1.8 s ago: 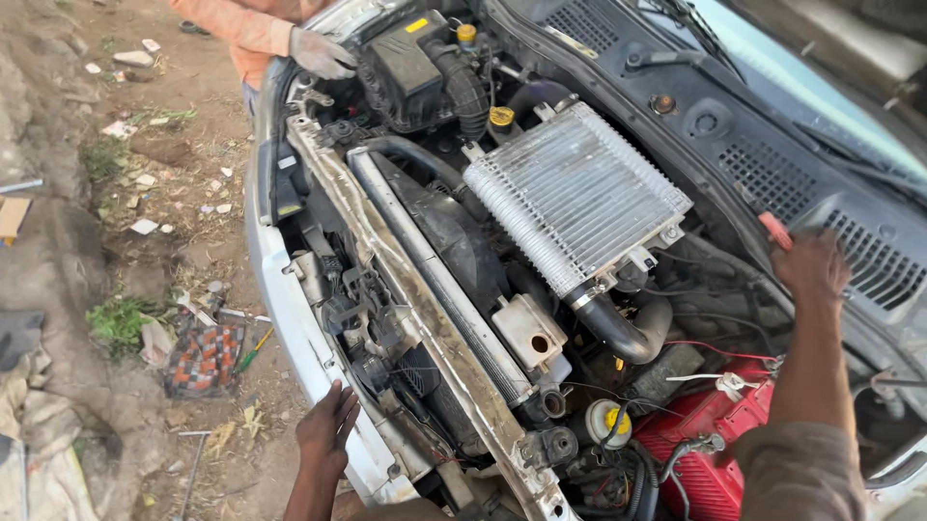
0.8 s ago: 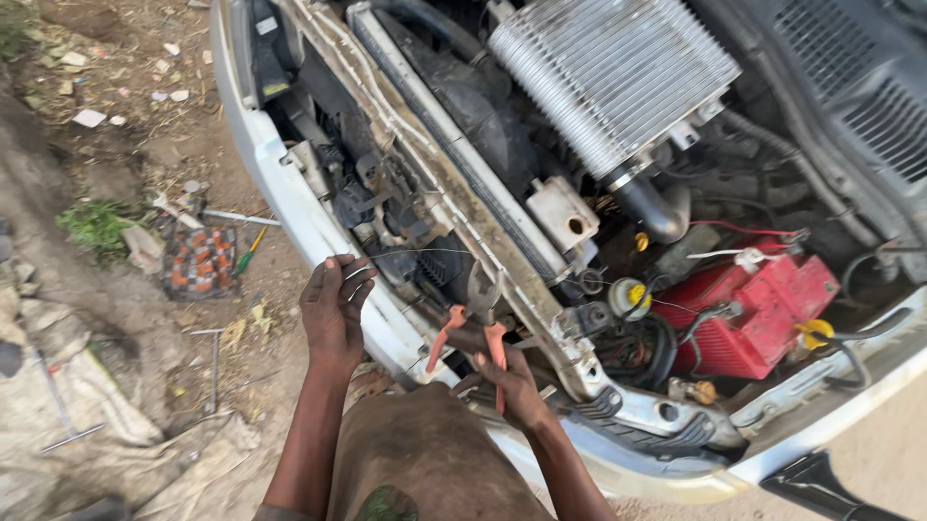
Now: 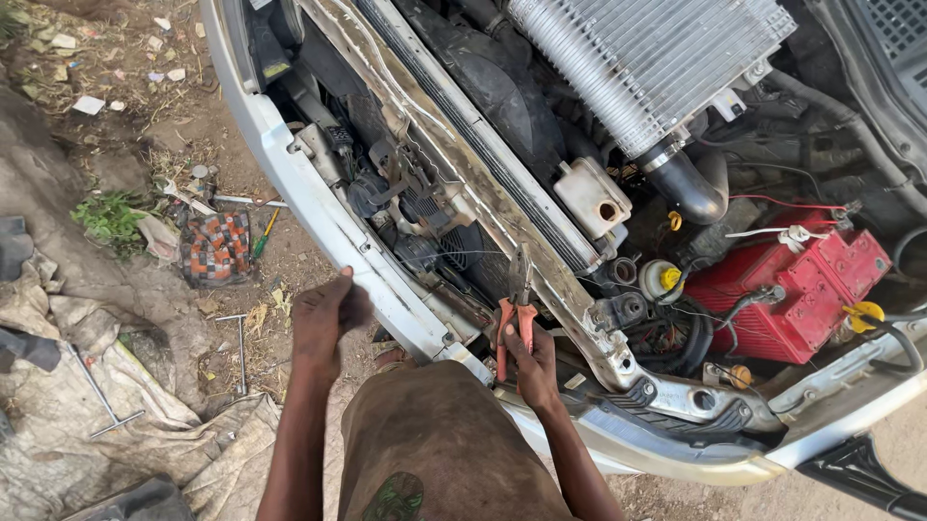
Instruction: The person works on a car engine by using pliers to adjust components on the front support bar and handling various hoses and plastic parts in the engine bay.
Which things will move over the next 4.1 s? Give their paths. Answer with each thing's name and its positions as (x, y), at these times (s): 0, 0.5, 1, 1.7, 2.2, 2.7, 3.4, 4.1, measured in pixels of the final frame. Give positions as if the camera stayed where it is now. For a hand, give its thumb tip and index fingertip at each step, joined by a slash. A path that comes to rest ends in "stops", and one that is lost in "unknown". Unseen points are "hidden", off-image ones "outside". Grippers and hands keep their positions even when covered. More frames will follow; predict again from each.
orange-handled pliers: (517, 311) (521, 324) (601, 347) (617, 308) (615, 323) (594, 341) (578, 333) (569, 344)
thin metal wire: (478, 253) (595, 257) (622, 259) (601, 263) (608, 268) (615, 273) (602, 271) (607, 271)
left hand: (343, 271)/(360, 293) (503, 273)/(507, 246) (489, 360)/(509, 278) (480, 361)/(491, 284) (476, 362)/(502, 295) (494, 367)/(510, 312) (502, 349)/(501, 334) (497, 351)/(530, 285)
right hand: (510, 328)/(499, 337) (514, 347)/(502, 350) (556, 412)/(555, 395) (549, 427)/(551, 404) (534, 423)/(539, 396) (543, 402)/(556, 371) (538, 398)/(547, 359) (535, 395)/(535, 375)

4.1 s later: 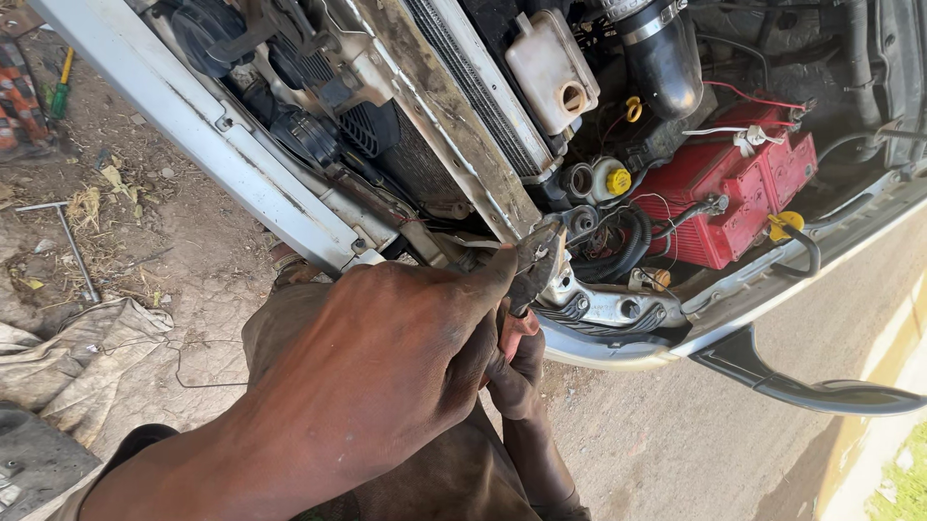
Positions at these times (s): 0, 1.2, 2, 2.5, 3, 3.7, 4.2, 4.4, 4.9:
orange-handled pliers: (527, 292) (552, 249) (485, 260) (402, 166) (385, 212) (369, 217) (374, 209) (400, 216) (385, 268)
thin metal wire: (601, 221) (584, 197) hidden hidden (418, 169) (402, 163) (392, 172) (350, 160) hidden
left hand: (471, 350)/(517, 251) (493, 310)/(499, 279) (454, 251)/(466, 230) (369, 182)/(382, 174) (375, 199)/(341, 157) (357, 179)/(315, 154) (351, 182)/(336, 198) (287, 166)/(297, 147) (326, 153)/(346, 148)
right hand: (486, 353)/(484, 325) (492, 334)/(489, 294) (445, 241)/(455, 227) (334, 173)/(344, 170) (374, 238)/(389, 234) (357, 244)/(370, 247) (372, 217)/(382, 209) (387, 239)/(392, 230) (378, 291)/(385, 268)

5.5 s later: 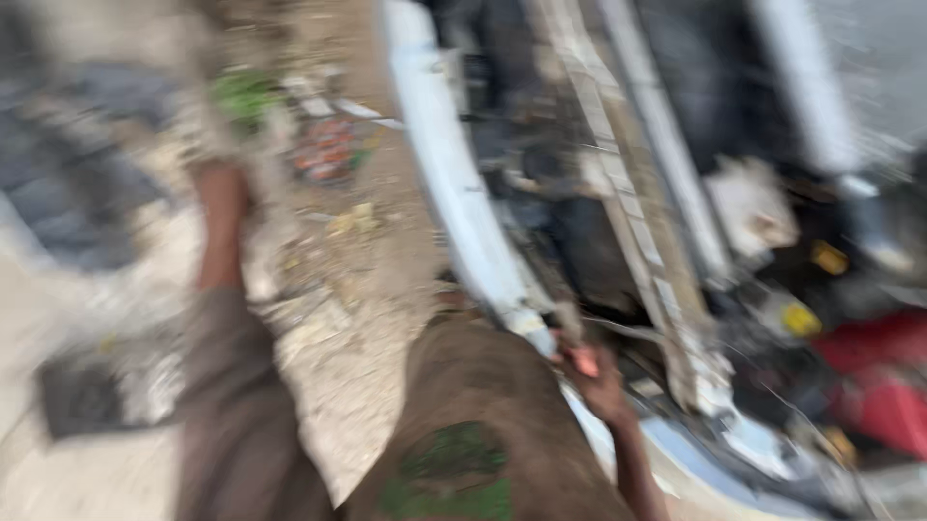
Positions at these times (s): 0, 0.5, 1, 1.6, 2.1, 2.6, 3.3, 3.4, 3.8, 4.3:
orange-handled pliers: (578, 347) (477, 377) (478, 370) (506, 369) (848, 421) outside outside outside outside outside
left hand: (267, 193)/(251, 181) (627, 394)/(627, 377) (708, 429)/(722, 417) (351, 142)/(347, 132) (433, 314)/(434, 314) (481, 235)/(501, 247) (524, 258)/(537, 266) (556, 292)/(561, 296) (607, 377)/(598, 368) (532, 227)/(534, 211)
right hand: (560, 360)/(561, 352) (539, 410)/(522, 377) (539, 411)/(533, 380) (557, 418)/(545, 378) (926, 491)/(911, 457) outside outside outside (611, 371)/(614, 349) (682, 388)/(680, 368)

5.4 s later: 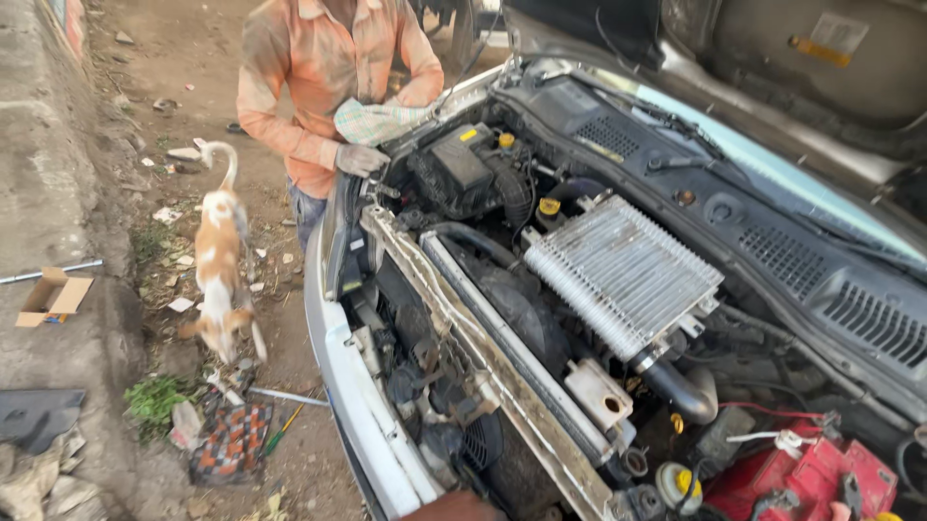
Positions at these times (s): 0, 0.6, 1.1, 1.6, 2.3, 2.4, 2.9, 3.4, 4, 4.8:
thin metal wire: hidden (465, 404) (453, 413) (437, 415) (414, 417) (417, 419) (435, 423) (422, 420) (409, 418) (433, 447)
left hand: outside/(517, 515) (402, 365)/(412, 383) (438, 420)/(437, 421) (416, 354)/(429, 359) (396, 311)/(408, 323) (397, 312)/(408, 324) (414, 339)/(421, 353) (436, 385)/(452, 393) (402, 379)/(413, 385) (437, 385)/(448, 391)
right hand: (557, 479)/(557, 470) (545, 434)/(535, 435) (468, 430)/(466, 411) (447, 448)/(432, 463) (436, 458)/(418, 466) (438, 460)/(419, 469) (443, 452)/(428, 459) (457, 449)/(450, 449) (450, 479)/(433, 483) (446, 489)/(439, 476)

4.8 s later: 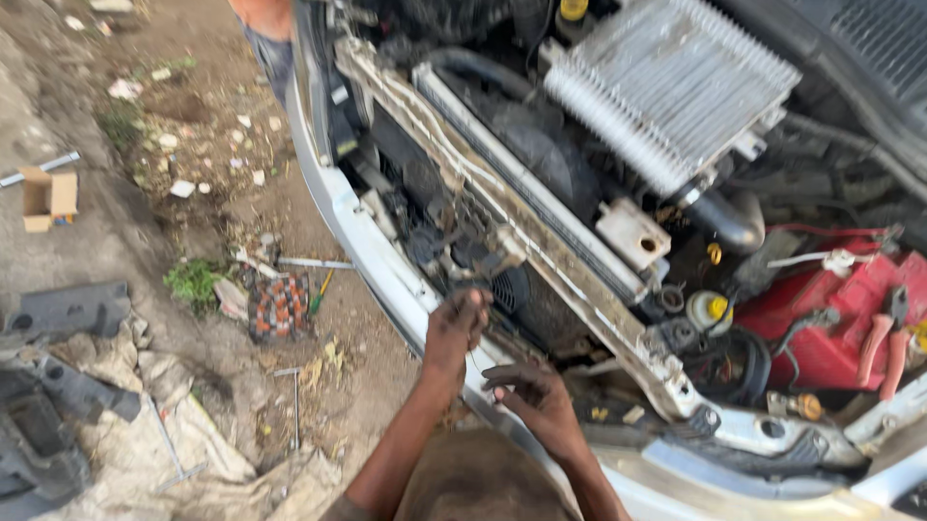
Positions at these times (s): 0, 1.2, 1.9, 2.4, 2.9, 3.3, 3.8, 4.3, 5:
thin metal wire: (481, 355) (491, 351) (496, 347) (496, 350) (503, 336) (503, 340) (508, 348) (537, 325) (536, 316)
left hand: (477, 295)/(488, 297) (466, 287)/(478, 286) (463, 283)/(475, 282) (474, 281)/(485, 285) (482, 277)/(499, 285) (499, 285)/(511, 294) (513, 305)/(521, 310) (520, 362)/(535, 357) (519, 334)/(526, 332)
right hand: (499, 391)/(490, 380) (502, 376)/(498, 397) (518, 374)/(530, 405) (517, 376)/(531, 405) (511, 373)/(503, 374) (508, 372)/(498, 378) (505, 381)/(499, 393) (527, 368)/(519, 376) (564, 340)/(558, 335)

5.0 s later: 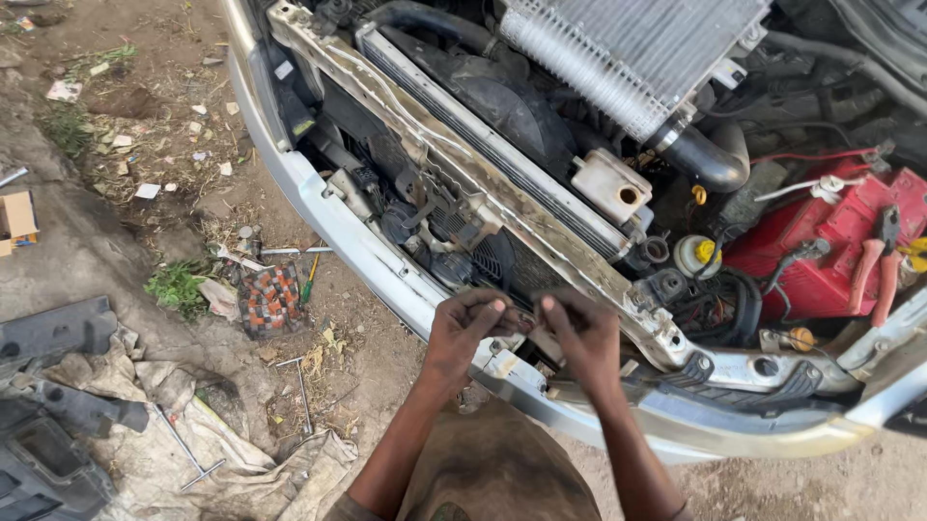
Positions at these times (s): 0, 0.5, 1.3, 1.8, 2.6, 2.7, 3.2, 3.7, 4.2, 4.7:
thin metal wire: (514, 282) (521, 288) (534, 293) (530, 297) (531, 334) (535, 331) (545, 350) (582, 339) (570, 353) (578, 359)
left hand: (497, 304)/(505, 300) (518, 326)/(528, 332) (522, 340)/(526, 341) (518, 338)/(529, 332) (525, 361)/(531, 374) (525, 367)/(531, 382) (513, 413)/(513, 429) (513, 424)/(514, 425) (503, 409)/(503, 398) (502, 397)/(511, 394)
right hand: (546, 303)/(539, 298) (533, 298)/(521, 291) (527, 304)/(514, 295) (525, 304)/(511, 296) (547, 293)/(515, 294) (555, 281)/(530, 298) (588, 234)/(583, 263) (699, 193)/(682, 245) (705, 256)/(687, 293) (708, 281)/(693, 310)

